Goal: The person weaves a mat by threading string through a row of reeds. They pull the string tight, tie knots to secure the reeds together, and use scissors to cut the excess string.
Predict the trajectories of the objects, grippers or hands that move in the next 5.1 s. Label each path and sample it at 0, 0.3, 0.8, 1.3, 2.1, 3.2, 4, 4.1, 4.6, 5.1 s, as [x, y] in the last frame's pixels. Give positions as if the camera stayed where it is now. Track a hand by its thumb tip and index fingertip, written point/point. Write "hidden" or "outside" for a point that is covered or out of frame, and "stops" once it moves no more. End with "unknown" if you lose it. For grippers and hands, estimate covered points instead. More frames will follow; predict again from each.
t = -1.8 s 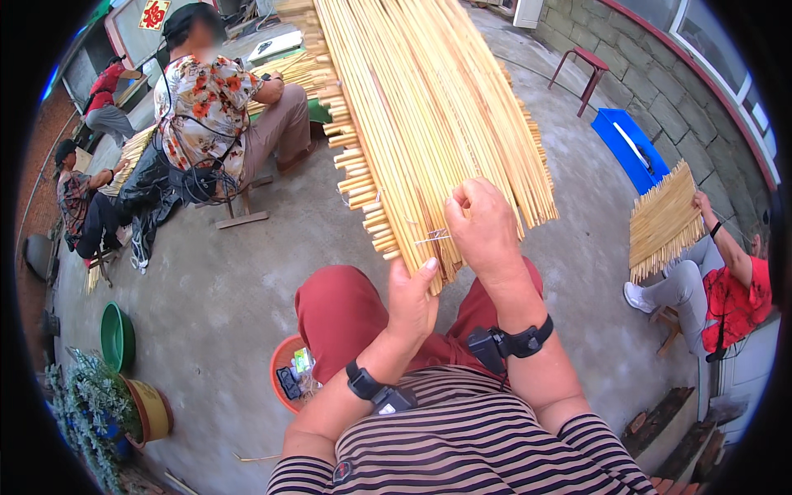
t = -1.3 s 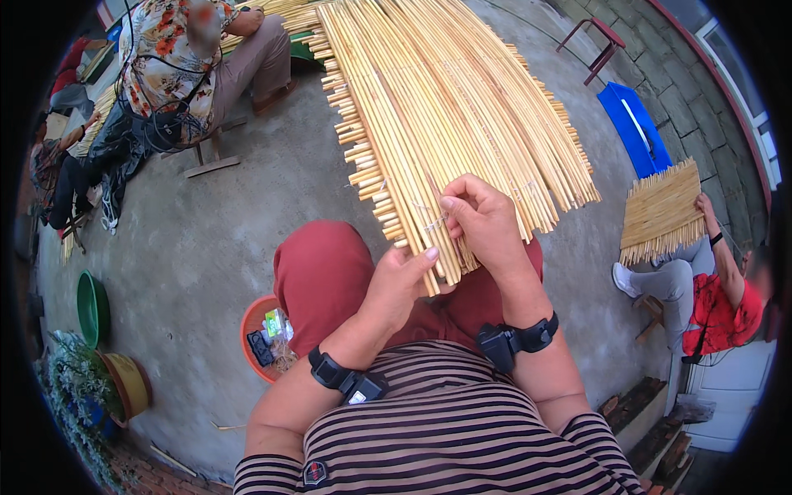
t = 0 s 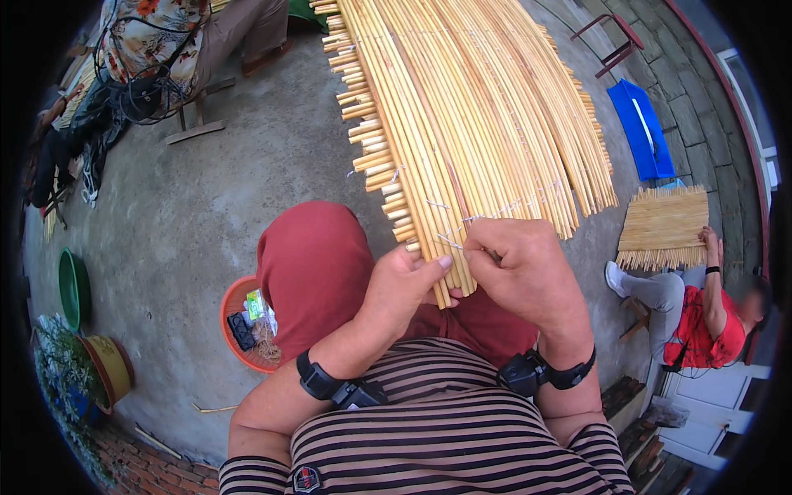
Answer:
left hand: [448, 257]/[457, 254] [449, 258]/[455, 253] [442, 255]/[448, 254] [441, 256]/[449, 254] [441, 256]/[428, 268] [435, 258]/[427, 262] [406, 241]/[415, 265] [408, 242]/[417, 266] [407, 240]/[416, 261] [417, 243]/[424, 257]
right hand: [475, 249]/[488, 256] [470, 251]/[484, 256] [463, 249]/[473, 254] [466, 245]/[479, 251] [452, 249]/[464, 253] [440, 252]/[447, 251] [444, 241]/[449, 249] [443, 242]/[448, 249] [445, 245]/[456, 252] [451, 256]/[456, 252]

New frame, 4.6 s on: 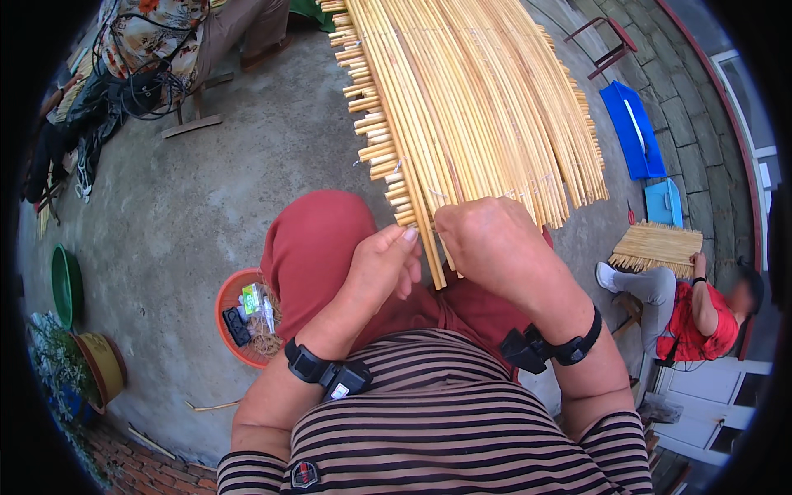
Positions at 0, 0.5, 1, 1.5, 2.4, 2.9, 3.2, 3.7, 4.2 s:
woven reed mat: [460, 106] [462, 114] [465, 117] [466, 113] [471, 126] [470, 140] [469, 133] [471, 126] [462, 122]
left hand: [409, 228]/[417, 248] [418, 230]/[425, 245] [419, 230]/[424, 249] [424, 230]/[430, 246] [401, 231]/[394, 230] [397, 228]/[402, 231] [391, 227]/[395, 232] [414, 221]/[399, 215] [432, 226]/[413, 210]
right hand: [448, 230]/[458, 237] [452, 242]/[457, 239] [442, 245]/[448, 241] [422, 251]/[429, 224] [417, 239]/[398, 244] [401, 206]/[376, 229] [410, 205]/[384, 215] [439, 216]/[420, 196] [408, 206]/[392, 196]

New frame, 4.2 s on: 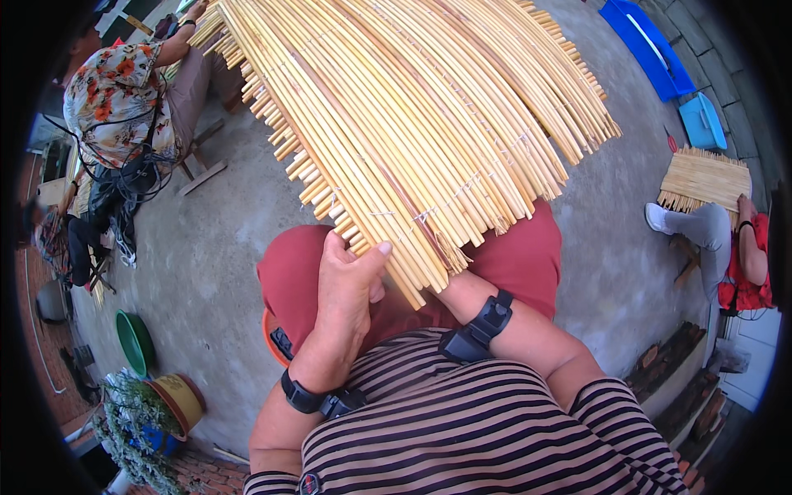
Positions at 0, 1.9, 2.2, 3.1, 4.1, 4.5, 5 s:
woven reed mat: [402, 109] [391, 76] [380, 57] [405, 66] [384, 67] stops
left hand: [387, 241]/[371, 225] [357, 267]/[374, 213] [358, 216]/[385, 187] [424, 242]/[458, 207] [355, 279]/[358, 262] [389, 281]/[392, 238] [256, 340]/[251, 333]
right hand: [379, 215]/[363, 208] [407, 209]/[388, 181] [427, 194]/[397, 171] [479, 207]/[457, 187] [417, 282]/[394, 278] [422, 242]/[411, 230] [451, 262]/[444, 263]

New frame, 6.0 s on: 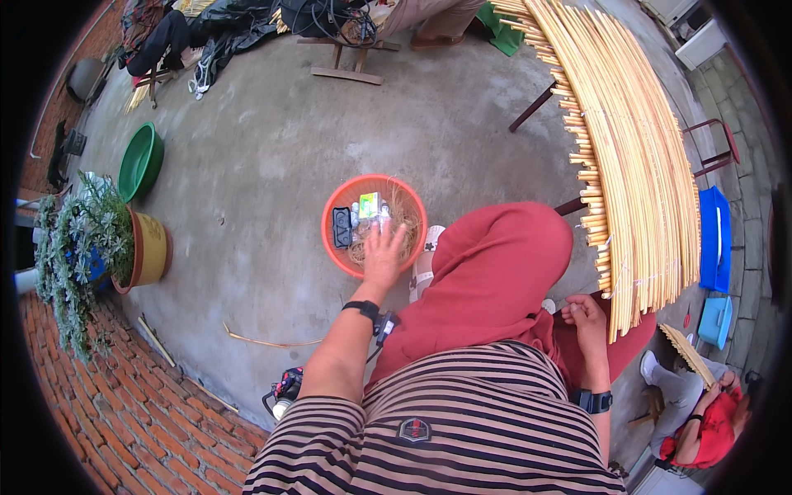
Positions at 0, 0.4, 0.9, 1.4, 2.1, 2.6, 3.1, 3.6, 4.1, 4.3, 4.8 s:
bundle of brown twine: [386, 238] [375, 244] [373, 221] [387, 256] stops
left hand: [397, 249]/[404, 224] [343, 249]/[345, 243] [353, 236]/[357, 229] [379, 320]/[390, 306] [415, 291]/[418, 284] [469, 277]/[466, 268] [465, 291]/[460, 280] [453, 309]/[447, 300] [385, 320]/[379, 315] [374, 370]/[370, 367] [412, 419]/[410, 418]
right hand: [571, 307]/[565, 303] [546, 319]/[541, 315] [541, 317]/[537, 311] [633, 330]/[642, 313] [493, 412]/[492, 409] [418, 429]/[415, 426] [465, 409]/[462, 403] [555, 365]/[548, 358] [519, 374]/[519, 367] [544, 369]/[543, 363] [573, 340]/[574, 334]

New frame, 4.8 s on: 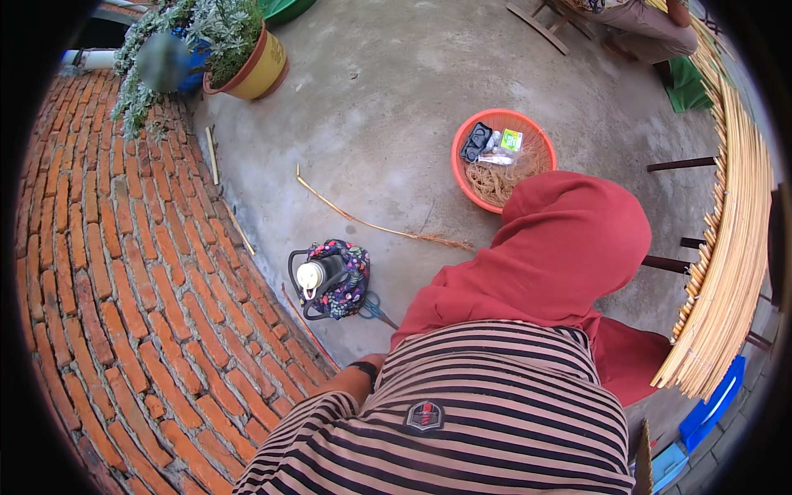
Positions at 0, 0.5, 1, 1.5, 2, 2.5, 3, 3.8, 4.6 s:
blue-handled scissors: [376, 309] [376, 309] [404, 310] [539, 203] [711, 445] hidden hidden [718, 427] [716, 409]
left hand: [404, 359]/[401, 357] [392, 319]/[386, 323] [384, 305]/[382, 305] [445, 184]/[444, 171] [643, 349]/[645, 352] [669, 355]/[678, 360] [671, 328]/[677, 331] [630, 328]/[630, 325] [634, 330]/[635, 327]
right hand: [580, 380]/[581, 376] [569, 401]/[573, 398] [546, 417]/[550, 415] [576, 405]/[574, 394] [621, 397]/[623, 376] [590, 396]/[604, 371] [624, 428]/[613, 388] [609, 384]/[602, 369] [636, 387]/[611, 371]

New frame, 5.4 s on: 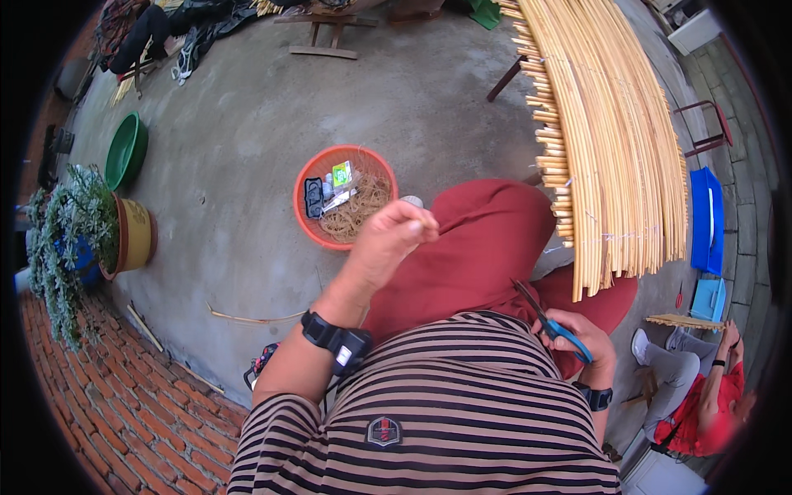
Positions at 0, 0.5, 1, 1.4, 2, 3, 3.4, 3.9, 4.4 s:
woven reed mat: [606, 130] [606, 130] [606, 130] [606, 130] [606, 130] [606, 130] [618, 124] [560, 85] [560, 85]
blue-handled scissors: [551, 328] [549, 353] [591, 391] [595, 380] [602, 362] hidden hidden hidden hidden
needle with white string: hidden hidden hidden [360, 198] [560, 322] hidden hidden hidden hidden
left hand: [400, 220]/[401, 220] [401, 283]/[401, 282] [386, 286]/[386, 285] [349, 205]/[345, 203] [560, 302]/[562, 297] [506, 77]/[503, 89] [533, 148]/[533, 143] [483, 172]/[484, 174] [254, 207]/[255, 206]
right hand: [554, 351]/[540, 336] [541, 374]/[535, 350] [576, 408]/[574, 381] [538, 386]/[538, 387] [623, 339]/[626, 327] [610, 310]/[608, 306] [657, 294]/[654, 294] [685, 319]/[683, 316] [589, 287]/[585, 290]

